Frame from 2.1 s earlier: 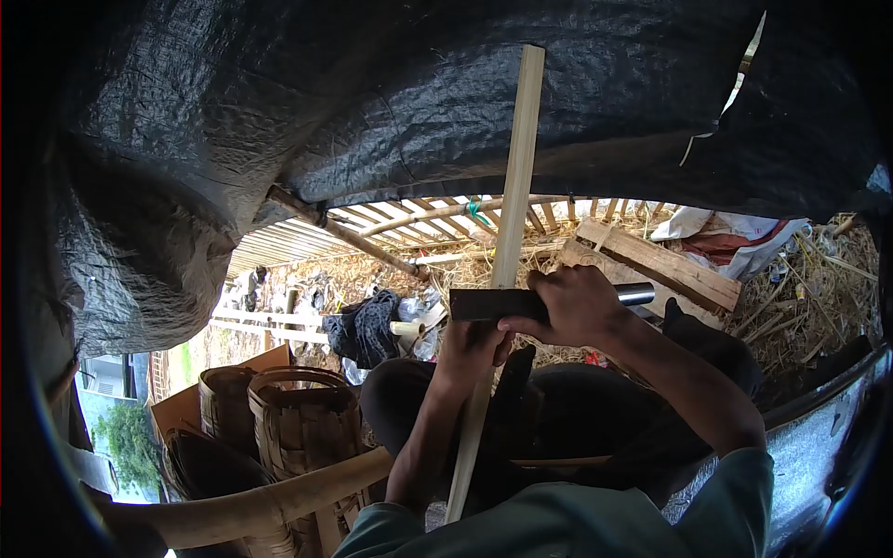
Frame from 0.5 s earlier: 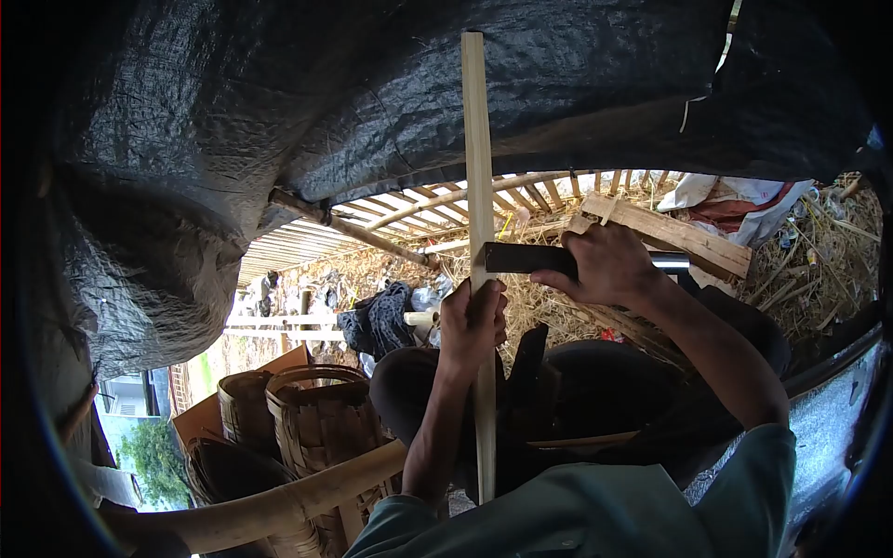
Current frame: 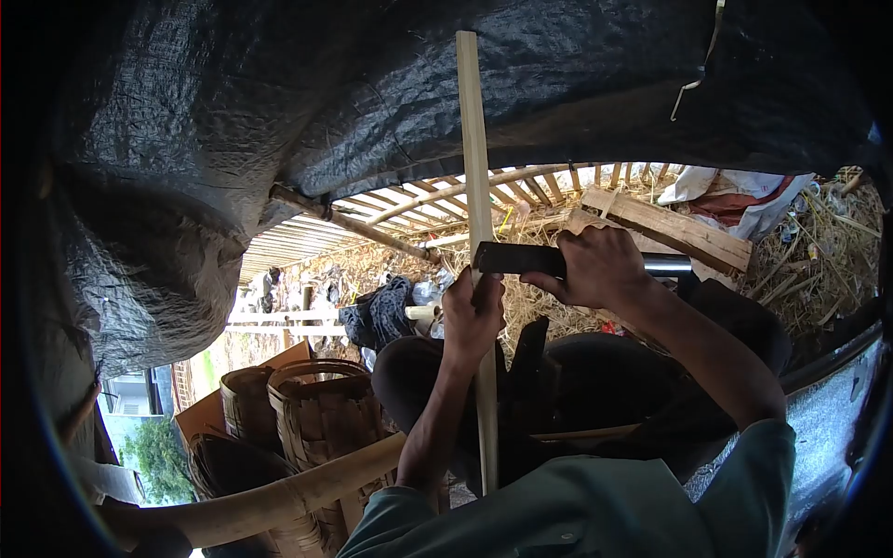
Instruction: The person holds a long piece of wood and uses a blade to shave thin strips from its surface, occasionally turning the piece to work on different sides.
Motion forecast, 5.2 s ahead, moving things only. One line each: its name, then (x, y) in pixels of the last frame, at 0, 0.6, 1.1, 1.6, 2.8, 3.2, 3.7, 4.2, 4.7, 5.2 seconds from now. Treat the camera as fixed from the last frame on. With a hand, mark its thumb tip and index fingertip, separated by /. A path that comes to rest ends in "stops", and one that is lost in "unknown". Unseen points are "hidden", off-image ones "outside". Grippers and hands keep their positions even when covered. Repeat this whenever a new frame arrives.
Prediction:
long pale bamboo strip: (480, 234) (499, 251) (497, 248) (528, 244) (499, 257) (492, 258) (511, 259) (487, 244) (485, 225) (533, 241)
dark blade with metal handle: (572, 261) (593, 196) (566, 271) (554, 269) (574, 243) (645, 193) (581, 234) (633, 154) (619, 147) (649, 122)
left hand: (496, 273)/(496, 289) (512, 274)/(521, 285) (512, 281)/(517, 297) (538, 293)/(548, 309) (510, 276)/(521, 274) (502, 276)/(513, 278) (514, 261)/(527, 269) (478, 220)/(498, 222) (492, 239)/(497, 245) (541, 271)/(541, 279)
right hand: (529, 278)/(580, 257) (562, 192)/(605, 214) (529, 298)/(572, 256) (515, 296)/(557, 258) (547, 270)/(568, 242) (652, 142)/(620, 161) (587, 241)/(575, 211) (624, 122)/(605, 148) (625, 115)/(610, 142) (647, 91)/(635, 113)

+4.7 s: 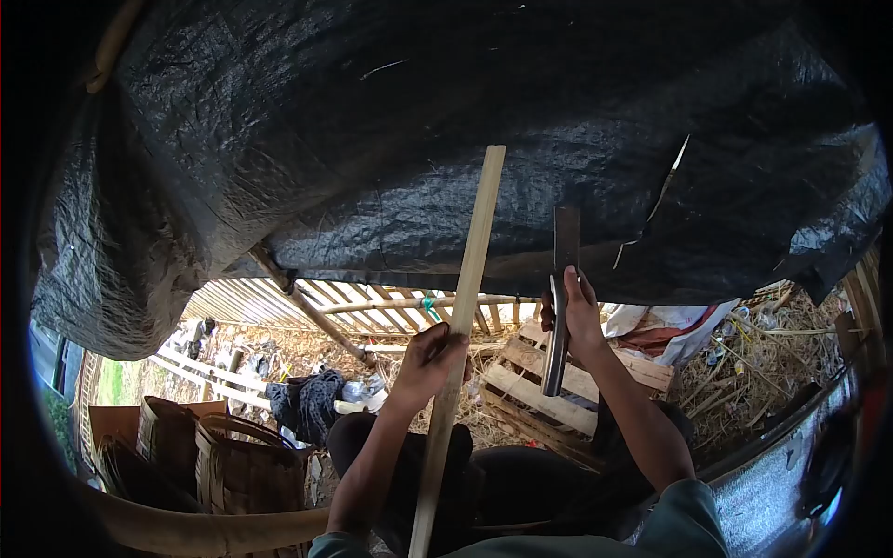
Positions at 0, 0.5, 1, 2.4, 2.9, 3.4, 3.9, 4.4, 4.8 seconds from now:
long pale bamboo strip: (460, 328) (493, 344) (518, 376) (503, 366) (525, 359) (517, 358) (513, 389) (517, 387) (545, 382)
dark blade with metal handle: (562, 286) (587, 270) (585, 263) (613, 286) (570, 323) (552, 330) (548, 356) (562, 351) (623, 257)
left hand: (465, 338)/(465, 345) (496, 365)/(495, 372) (519, 397)/(516, 400) (514, 339)/(527, 329) (528, 367)/(537, 376) (521, 370)/(525, 382) (524, 369)/(527, 376) (532, 374)/(529, 377) (548, 395)/(547, 404)
right hand: (571, 264)/(557, 282) (590, 248)/(578, 263) (588, 243)/(578, 260) (600, 269)/(597, 287) (549, 323)/(567, 317) (533, 327)/(556, 321) (528, 374)/(555, 351) (540, 361)/(566, 344) (615, 241)/(631, 272)

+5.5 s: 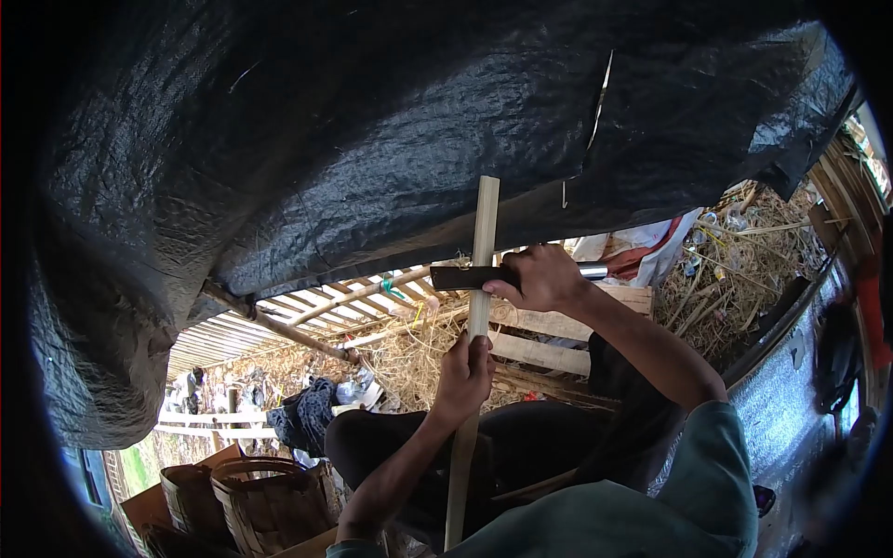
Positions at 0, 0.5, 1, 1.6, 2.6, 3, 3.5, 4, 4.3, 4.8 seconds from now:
long pale bamboo strip: (477, 329) (491, 344) (487, 340) (470, 325) (463, 334) (459, 363) (461, 361) (471, 342) (455, 351) (442, 333)
dark blade with metal handle: (513, 276) (528, 219) (536, 227) (518, 277) (513, 263) (489, 316) (491, 324) (516, 213) (494, 307) (558, 190)
left hand: (484, 339)/(488, 351) (497, 349)/(498, 361) (493, 351)/(494, 360) (475, 331)/(480, 341) (468, 344)/(465, 346) (453, 332)/(462, 341) (460, 338)/(466, 340) (464, 343)/(468, 351) (451, 333)/(458, 340) (433, 323)/(441, 335)
right hand: (485, 290)/(512, 269) (505, 230)/(542, 231) (508, 234)/(546, 231) (491, 295)/(528, 277) (491, 275)/(513, 259) (469, 335)/(490, 309) (476, 346)/(494, 319) (499, 217)/(522, 216) (477, 332)/(491, 294) (546, 154)/(556, 192)

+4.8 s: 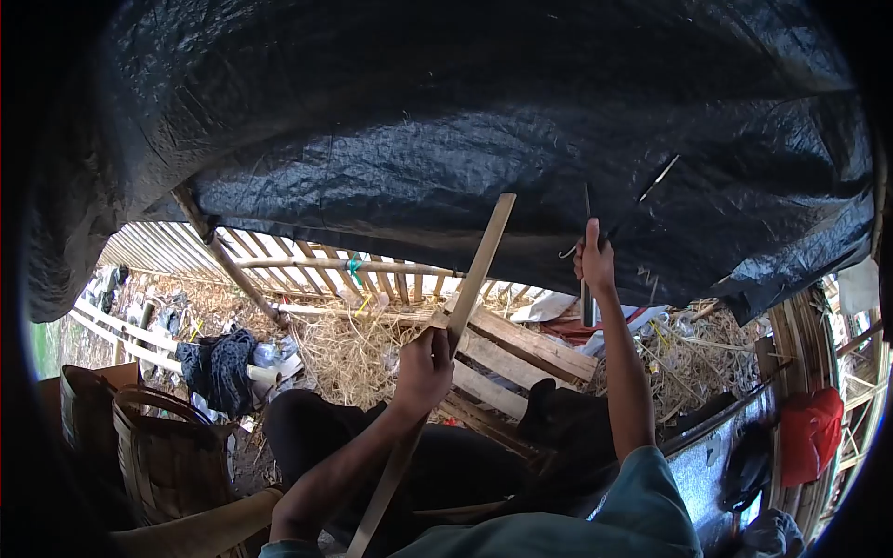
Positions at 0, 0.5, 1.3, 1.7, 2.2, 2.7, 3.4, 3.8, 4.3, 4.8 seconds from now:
long pale bamboo strip: (451, 342) (444, 377) (494, 359) (462, 347) (468, 352) (454, 373) (487, 350) (485, 363) (431, 446) (409, 485)
dark blade with metal handle: (589, 251) (501, 316) (586, 253) (531, 294) (512, 321) (494, 344) (565, 248) (555, 257) (562, 277) (532, 281)
left hand: (447, 330)/(447, 343) (460, 328)/(463, 343) (493, 361)/(496, 376) (464, 332)/(469, 346) (467, 341)/(472, 347) (470, 337)/(478, 343) (492, 334)/(492, 354) (494, 350)/(490, 367) (474, 333)/(477, 334) (472, 320)/(468, 321)
right hand: (594, 218)/(583, 252) (486, 326)/(500, 318) (580, 223)/(579, 251) (518, 297)/(528, 303) (483, 338)/(507, 319) (470, 365)/(493, 334) (549, 245)/(558, 242) (538, 247)/(537, 252) (566, 238)/(558, 266) (534, 260)/(532, 268)

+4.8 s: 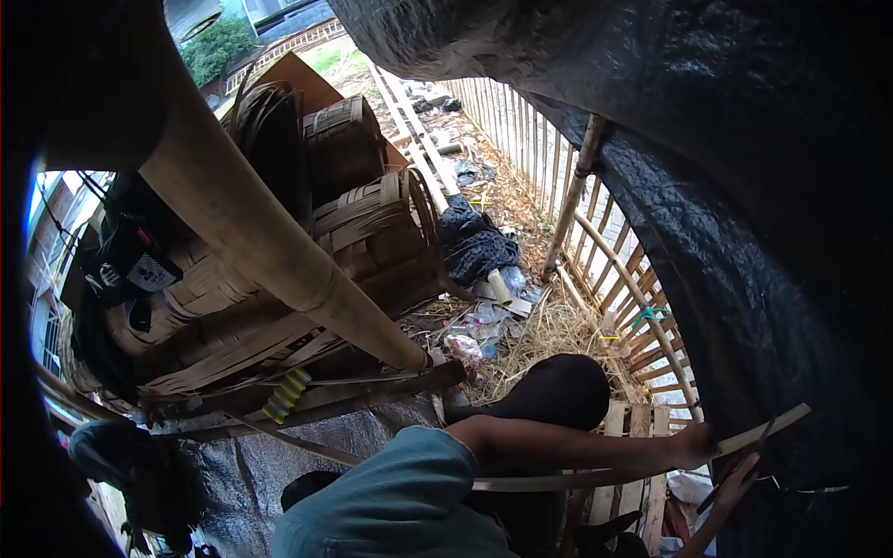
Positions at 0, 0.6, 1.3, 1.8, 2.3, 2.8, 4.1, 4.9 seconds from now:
long pale bamboo strip: (537, 484) (589, 463) (707, 471) (714, 446) (696, 452) (713, 435) (726, 459) (714, 461)
dark blade with metal handle: (739, 466) (714, 454) (777, 458) (710, 469) (786, 487) (708, 462) (715, 482) (737, 477)
left hand: (715, 451)/(707, 448) (718, 427)/(707, 442) (711, 460)/(688, 481) (708, 444)/(690, 465) (700, 441)/(683, 463) (703, 438)/(691, 449) (715, 465)/(702, 476) (716, 459)/(701, 470)
right hand: (758, 456)/(746, 458) (702, 454)/(705, 458) (779, 448)/(771, 459) (692, 475)/(714, 461) (812, 470)/(782, 477) (696, 461)/(703, 461) (710, 476)/(711, 485) (734, 469)/(734, 472)

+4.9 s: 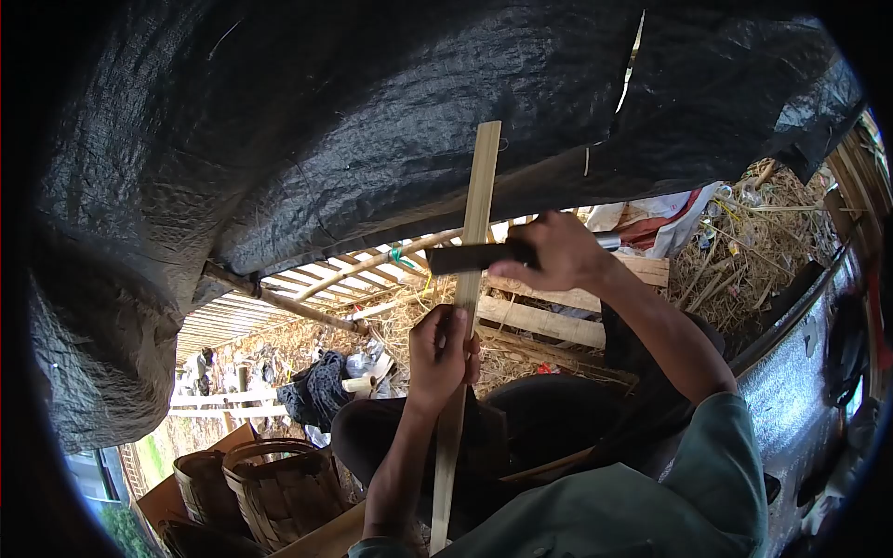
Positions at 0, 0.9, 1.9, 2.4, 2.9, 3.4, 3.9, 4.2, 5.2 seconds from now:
long pale bamboo strip: (465, 310) (467, 334) (464, 335) (472, 330) (453, 333) (466, 313) (465, 340) (471, 320) (471, 320)
dark blade with metal handle: (522, 252) (589, 149) (589, 144) (516, 245) (504, 285) (539, 177) (508, 298) (503, 329) (498, 331)
left hand: (460, 309)/(472, 327) (456, 318)/(475, 343) (453, 324)/(467, 354) (468, 310)/(482, 328) (464, 312)/(465, 320) (472, 308)/(482, 313) (462, 306)/(476, 324) (458, 303)/(472, 317) (464, 345)/(479, 348)
right hand: (494, 271)/(521, 248) (561, 136)/(582, 169) (562, 124)/(594, 161) (489, 267)/(515, 247) (480, 315)/(509, 277) (518, 166)/(533, 195) (481, 328)/(520, 292) (482, 363)/(511, 323) (485, 366)/(500, 323)

